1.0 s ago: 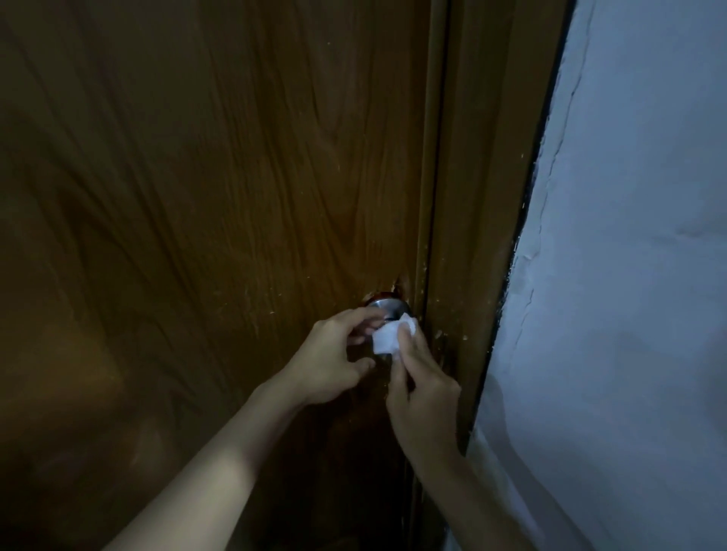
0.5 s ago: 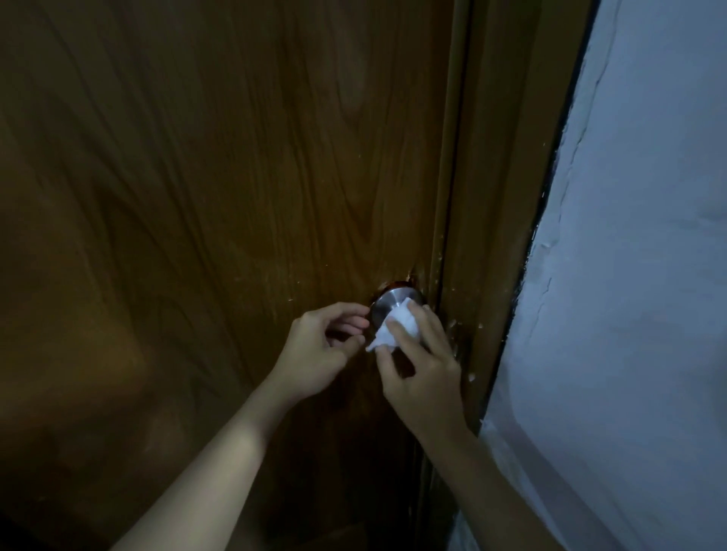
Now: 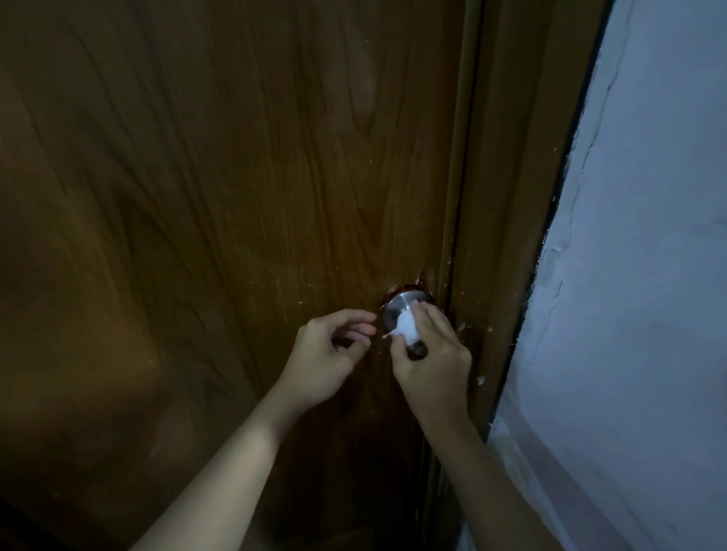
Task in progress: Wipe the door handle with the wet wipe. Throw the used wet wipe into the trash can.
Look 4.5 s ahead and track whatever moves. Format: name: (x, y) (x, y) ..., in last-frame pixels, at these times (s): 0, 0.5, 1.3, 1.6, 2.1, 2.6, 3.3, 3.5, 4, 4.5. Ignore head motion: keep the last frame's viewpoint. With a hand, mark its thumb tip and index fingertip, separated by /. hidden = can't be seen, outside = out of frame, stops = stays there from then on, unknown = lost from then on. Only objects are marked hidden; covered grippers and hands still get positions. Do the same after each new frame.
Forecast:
white wet wipe: (406, 325) (431, 326) (423, 330) (409, 355) (417, 322) (395, 363) (394, 362) (420, 381) outside hidden
left hand: (368, 337)/(378, 311) (391, 351)/(405, 304) (382, 358)/(407, 307) (385, 361)/(407, 311) (378, 356)/(400, 312) (391, 373)/(395, 342) (372, 360)/(387, 354) (398, 391)/(416, 386) outside unknown
right hand: (396, 336)/(415, 304) (425, 322)/(421, 315) (418, 362)/(424, 327) (415, 378)/(419, 345) (404, 340)/(393, 315) (389, 363)/(386, 346) (401, 344)/(383, 342) (410, 377)/(392, 366) outside unknown

